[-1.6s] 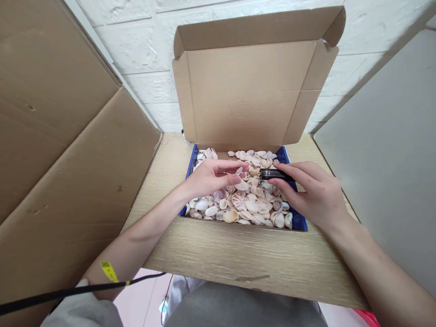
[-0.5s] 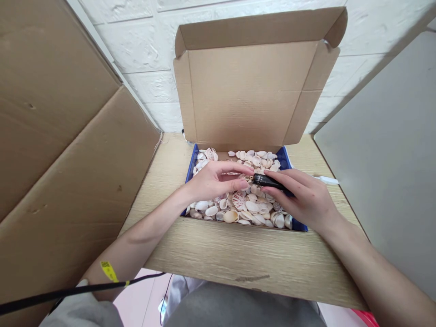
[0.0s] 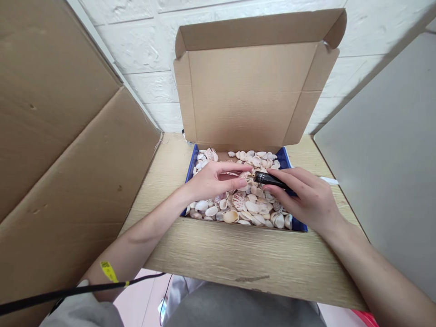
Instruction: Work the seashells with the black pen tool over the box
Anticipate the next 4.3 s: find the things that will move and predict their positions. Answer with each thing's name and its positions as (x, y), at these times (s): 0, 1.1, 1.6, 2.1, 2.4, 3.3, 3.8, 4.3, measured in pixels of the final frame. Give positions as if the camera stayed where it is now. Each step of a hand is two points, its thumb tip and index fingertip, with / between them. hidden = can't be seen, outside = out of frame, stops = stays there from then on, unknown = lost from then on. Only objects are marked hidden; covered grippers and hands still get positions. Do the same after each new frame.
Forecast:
black pen tool: (272, 181) (273, 180) (279, 172) (281, 170) (282, 170) (283, 171) (281, 173) (281, 174)
small pale seashell: (244, 175) (241, 170) (238, 166) (239, 170) stops
left hand: (249, 184)/(254, 169) (245, 178)/(252, 162) (244, 173)/(249, 157) (245, 179)/(249, 162) (246, 181)/(250, 165) stops
right hand: (266, 186)/(266, 172) (266, 185)/(265, 171) (274, 177)/(272, 163) (277, 175)/(275, 161) (280, 175)/(277, 160) (280, 174)/(279, 162) (275, 176)/(277, 166) (274, 178)/(274, 167)

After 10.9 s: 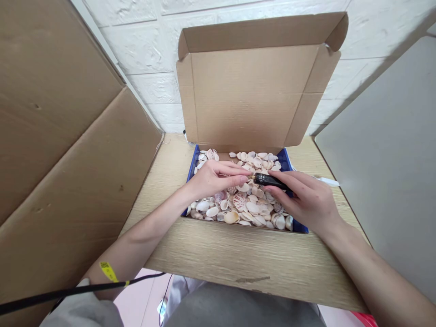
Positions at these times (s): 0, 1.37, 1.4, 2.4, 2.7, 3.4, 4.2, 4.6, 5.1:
black pen tool: (272, 181) (272, 182) (273, 181) (280, 172) (281, 173) (278, 176) (278, 179) (279, 176) (279, 175)
right hand: (267, 186)/(269, 175) (268, 186)/(268, 174) (268, 186)/(268, 173) (278, 177)/(277, 163) (278, 177)/(277, 163) (274, 180)/(272, 165) (272, 183)/(272, 174) (275, 180)/(276, 168) (274, 178)/(276, 165)

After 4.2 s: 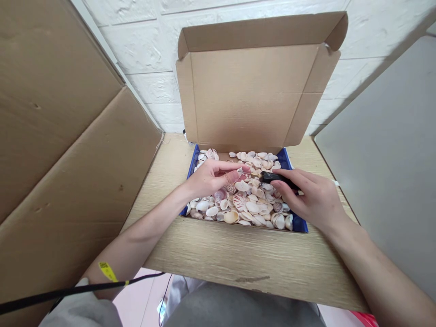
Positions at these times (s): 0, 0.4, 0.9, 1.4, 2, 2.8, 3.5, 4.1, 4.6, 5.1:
right hand: (272, 182)/(272, 173) (274, 180)/(276, 167) (274, 177)/(276, 165) (272, 182)/(269, 176) (275, 178)/(276, 165) (271, 182)/(271, 172) (273, 181)/(274, 168) (273, 180)/(275, 168) (272, 183)/(274, 176) (271, 183)/(275, 173)

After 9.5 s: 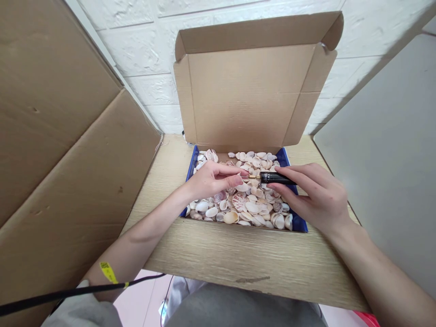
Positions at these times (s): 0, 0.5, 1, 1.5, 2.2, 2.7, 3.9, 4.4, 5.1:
black pen tool: (277, 178) (277, 177) (276, 180) (268, 184) (269, 182) (279, 175) (281, 174) (281, 173) (277, 175)
small pale seashell: (240, 176) (240, 176) (240, 176) (241, 181) (242, 176) (235, 166) hidden hidden hidden
small pinkish seashell: hidden hidden hidden hidden hidden hidden hidden (228, 157) (242, 172)
left hand: (246, 181)/(249, 175) (246, 181)/(249, 175) (246, 181)/(249, 175) (248, 187)/(250, 179) (248, 181)/(251, 177) (239, 170)/(244, 165) (227, 167)/(235, 164) (227, 161)/(236, 152) (247, 178)/(250, 164)
right hand: (271, 183)/(272, 171) (271, 182)/(271, 169) (270, 184)/(271, 173) (265, 190)/(260, 176) (266, 188)/(264, 175) (274, 180)/(274, 167) (277, 178)/(276, 165) (276, 178)/(275, 165) (275, 180)/(270, 167)

